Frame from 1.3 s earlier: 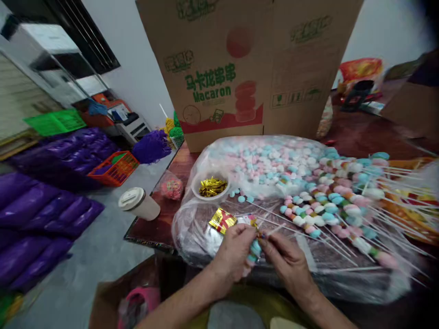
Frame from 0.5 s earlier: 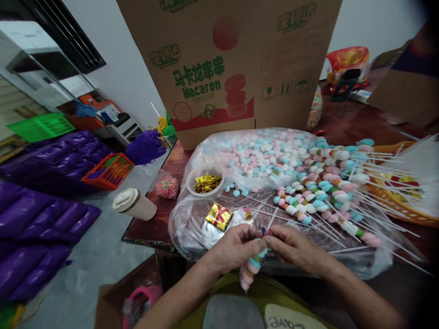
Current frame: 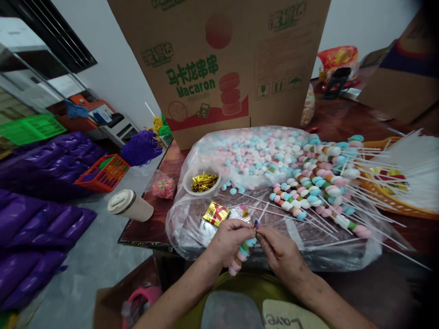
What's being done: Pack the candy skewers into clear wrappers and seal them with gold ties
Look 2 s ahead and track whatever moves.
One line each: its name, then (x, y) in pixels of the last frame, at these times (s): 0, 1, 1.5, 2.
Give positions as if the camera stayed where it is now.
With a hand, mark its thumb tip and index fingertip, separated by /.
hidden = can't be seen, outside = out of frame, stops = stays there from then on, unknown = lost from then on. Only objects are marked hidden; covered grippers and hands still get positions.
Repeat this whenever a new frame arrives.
wrapped pastel candy skewer: (242, 253) (268, 225) (253, 216) (233, 261)
left hand: (254, 231)/(253, 231) (267, 231)/(256, 215) unknown
right hand: (261, 237)/(254, 239) (276, 228)/(281, 240) (263, 220)/(270, 232) (250, 240)/(258, 252)

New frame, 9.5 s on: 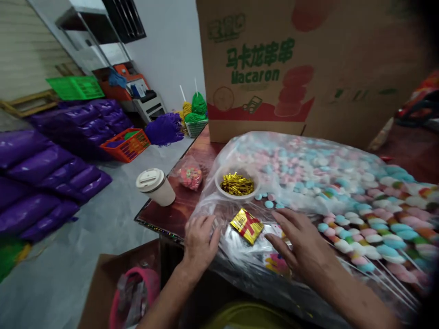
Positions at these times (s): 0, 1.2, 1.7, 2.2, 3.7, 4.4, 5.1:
clear printed wrapper: hidden hidden hidden hidden (296, 263) (296, 254) (306, 260)
left hand: (217, 227)/(216, 218) (310, 265)/(299, 258) (288, 271)/(286, 265) (332, 303)/(319, 281) (312, 250)/(312, 241) (302, 263)/(290, 260) (307, 269)/(293, 269)
right hand: (271, 234)/(269, 218) outside outside (408, 308)/(394, 303) (302, 253)/(293, 255) (317, 244)/(323, 268) (316, 255)/(320, 278)

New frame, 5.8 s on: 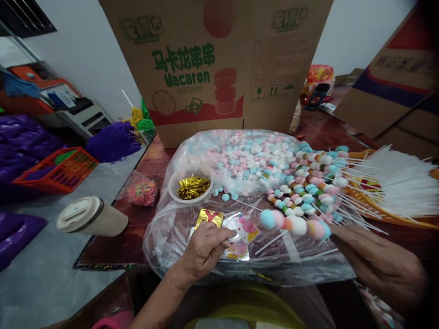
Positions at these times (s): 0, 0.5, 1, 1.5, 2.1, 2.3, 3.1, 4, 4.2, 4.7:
pastel candy skewer: (296, 225) (292, 238) (312, 241) (297, 230) (281, 217) (288, 216) (288, 253) (281, 252) (272, 265) (265, 264)
clear printed wrapper: (240, 232) (240, 232) (242, 238) (244, 242) (260, 242) (259, 245) (253, 247) (261, 251) (263, 266) (260, 264)
left hand: (227, 245)/(236, 237) (226, 243)/(237, 234) (226, 246)/(236, 239) (231, 244)/(240, 235) (247, 247)/(252, 242) (248, 248)/(251, 238) (237, 241)/(241, 240) (265, 273)/(258, 246) (280, 301)/(262, 280) (282, 300)/(270, 274)
right hand: (341, 247)/(322, 230) (350, 258)/(330, 239) (366, 265)/(347, 242) unknown

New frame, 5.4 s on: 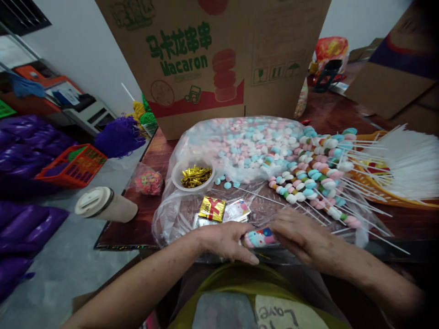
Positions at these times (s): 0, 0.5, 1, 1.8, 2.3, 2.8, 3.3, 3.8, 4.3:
pastel candy skewer: (252, 240) (228, 258) (227, 241) (196, 257) (172, 234) (171, 235) (185, 230) (218, 233) (221, 237)
clear printed wrapper: (257, 239) (228, 258) (228, 238) (197, 256) (172, 232) (171, 235) (185, 232) (218, 233) (221, 237)
gold twist tie: hidden hidden hidden hidden hidden hidden (198, 214) (223, 211) (222, 213)
left hand: (261, 268)/(260, 252) (250, 239)/(247, 251) (230, 224)/(231, 234) (220, 248)/(215, 253) (173, 214)/(177, 217) (168, 211)/(171, 213) (185, 208)/(190, 205) (228, 208)/(230, 213) (228, 213)/(230, 224)
right hand: (276, 235)/(270, 241) (251, 231)/(234, 217) (231, 226)/(236, 233) (227, 238)/(220, 240) (187, 175)/(193, 175) unknown

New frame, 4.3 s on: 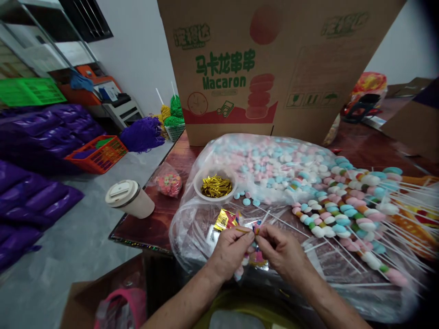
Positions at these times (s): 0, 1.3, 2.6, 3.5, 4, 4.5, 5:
pastel candy skewer: (244, 258) (271, 279) (255, 281) hidden hidden hidden hidden
clear printed wrapper: (244, 258) (271, 282) (255, 283) hidden hidden hidden hidden
gold twist tie: (247, 231) (273, 234) (258, 245) hidden hidden hidden hidden
clear printed wrapper: hidden hidden (257, 230) (257, 230) (261, 234) (269, 232) (282, 234)
left hand: (256, 234)/(254, 246) (220, 210)/(249, 233) (256, 248)/(261, 251) (251, 235)/(252, 235) (262, 232)/(262, 227) (265, 230)/(266, 232) (276, 237)/(281, 238)
right hand: (255, 238)/(258, 247) (274, 249)/(271, 259) (271, 248)/(269, 261) unknown

